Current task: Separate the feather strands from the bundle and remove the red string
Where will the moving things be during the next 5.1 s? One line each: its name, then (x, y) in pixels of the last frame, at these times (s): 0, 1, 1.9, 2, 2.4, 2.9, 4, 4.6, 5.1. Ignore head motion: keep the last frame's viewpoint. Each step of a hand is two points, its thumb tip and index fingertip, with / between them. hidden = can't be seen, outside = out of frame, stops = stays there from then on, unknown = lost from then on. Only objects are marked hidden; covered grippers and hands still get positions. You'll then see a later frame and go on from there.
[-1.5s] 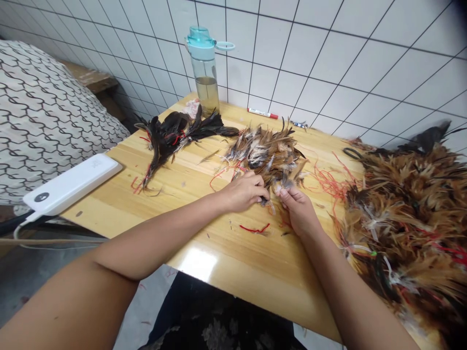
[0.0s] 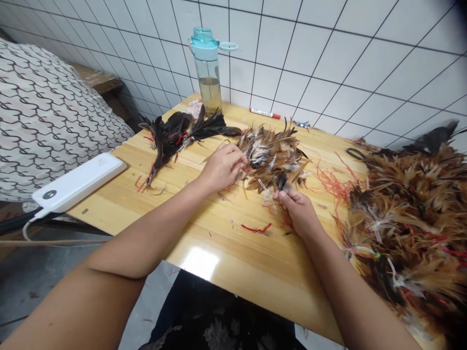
left hand: (242, 164)/(247, 164) (253, 160)/(250, 163) (272, 182)/(266, 185) (273, 183)/(268, 185) (226, 150)/(229, 147) (209, 152)/(207, 153) (273, 188)/(268, 187) (246, 160)/(247, 158) (228, 157)/(227, 158)
right hand: (278, 192)/(274, 197) (277, 191)/(275, 198) (270, 197)/(268, 203) (270, 198)/(267, 201) (282, 190)/(277, 194) (285, 188)/(280, 193) (276, 192)/(273, 199) stops

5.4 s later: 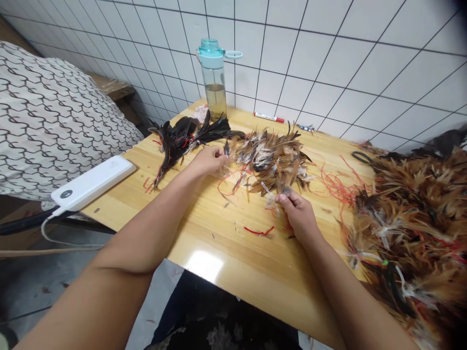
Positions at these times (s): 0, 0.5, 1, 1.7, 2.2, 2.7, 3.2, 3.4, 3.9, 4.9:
small gray-brown feather tuft: (229, 151) (228, 156) (229, 157) (272, 182) hidden hidden hidden hidden hidden hidden
left hand: (227, 159)/(224, 162) (219, 159)/(220, 159) (225, 164)/(221, 163) (275, 185)/(264, 184) (279, 198)/(271, 194) (277, 192)/(274, 187) (278, 190)/(279, 192) (271, 175)/(270, 175) (275, 190)/(281, 191) (280, 196)/(273, 196)

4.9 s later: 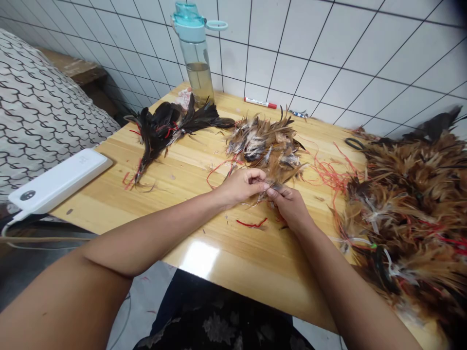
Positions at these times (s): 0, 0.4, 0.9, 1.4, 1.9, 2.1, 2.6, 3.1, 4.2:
small bunch of brown feathers: (277, 175) (276, 174) (275, 176) (277, 174) (276, 176) (276, 176) (281, 172) (278, 174) (278, 187)
left hand: (272, 187)/(265, 187) (271, 185)/(262, 185) (267, 189)/(258, 189) (268, 181)/(263, 182) (269, 185)/(265, 188) (268, 188)/(264, 189) (266, 182)/(262, 185) (268, 190)/(265, 187) (264, 191)/(265, 194)

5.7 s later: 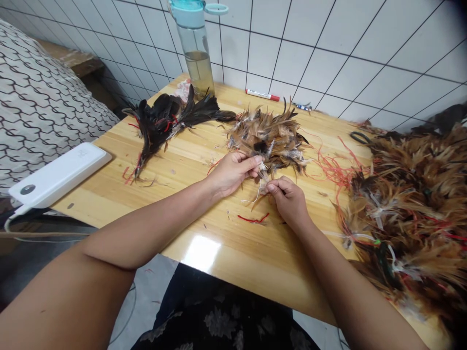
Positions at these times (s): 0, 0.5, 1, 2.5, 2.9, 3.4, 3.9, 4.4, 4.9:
small bunch of brown feathers: (258, 154) (264, 160) (246, 144) (263, 164) (264, 166) (270, 172) (279, 174) (279, 174) (270, 164)
left hand: (268, 160)/(260, 167) (272, 166)/(264, 173) (259, 156)/(253, 160) (273, 174)/(265, 180) (278, 179)/(269, 183) (273, 181)/(268, 185) (274, 185)/(272, 183) (279, 187)/(271, 188) (274, 179)/(267, 176)
right hand: (270, 184)/(264, 193) (270, 184)/(265, 191) (278, 182)/(273, 190) (267, 187)/(262, 184) (269, 187)/(263, 193) (268, 186)/(266, 190) (272, 185)/(266, 193) (269, 191)/(271, 205) (267, 185)/(263, 190)

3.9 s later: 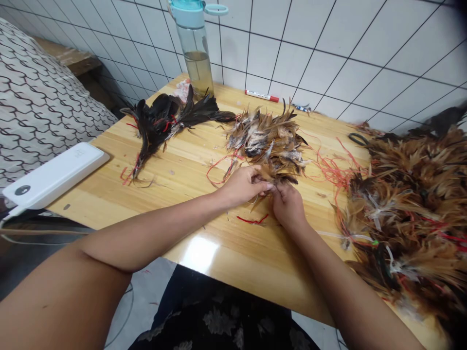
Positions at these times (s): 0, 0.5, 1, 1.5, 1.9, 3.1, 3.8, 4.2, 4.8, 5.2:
small bunch of brown feathers: (278, 175) (278, 175) (270, 165) (275, 167) (289, 163) (277, 169) (293, 163) (291, 163) (281, 167) (276, 168)
left hand: (273, 186)/(272, 184) (278, 188)/(271, 189) (273, 180)/(267, 177) (277, 185)/(271, 182) (262, 175)/(266, 172) (274, 182)/(267, 188) (267, 201)/(264, 195) (262, 187)/(261, 189) (262, 181)/(262, 185) (263, 181)/(262, 184)
right hand: (271, 186)/(266, 194) (268, 192)/(271, 206) (266, 186)/(263, 191) (268, 184)/(269, 195) (283, 178)/(283, 189) (269, 186)/(270, 198) (287, 174)/(283, 183) (283, 177)/(277, 185) (274, 183)/(270, 190) (269, 183)/(267, 194)

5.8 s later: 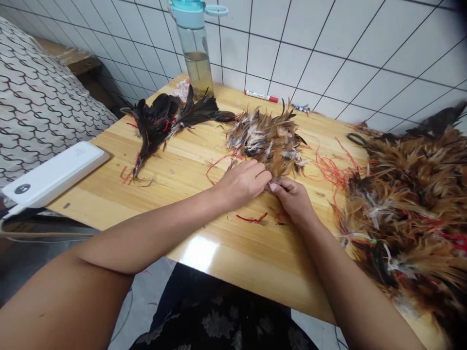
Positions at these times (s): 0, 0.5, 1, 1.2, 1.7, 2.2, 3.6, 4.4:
small bunch of brown feathers: (279, 166) (279, 164) (291, 161) (278, 166) (273, 171) (263, 163) (265, 162) (267, 166)
left hand: (269, 182)/(262, 185) (266, 179)/(267, 182) (261, 182)/(265, 180) (269, 182)/(271, 186) (276, 188)/(270, 190) (271, 171)/(267, 173) (271, 173)/(262, 174) (271, 179)/(265, 178)
right hand: (267, 183)/(272, 193) (271, 182)/(272, 191) (282, 176)/(280, 184) (272, 182)/(271, 192) (266, 187)/(266, 197) (267, 188)/(265, 190) (272, 180)/(269, 182) (267, 183)/(265, 190)

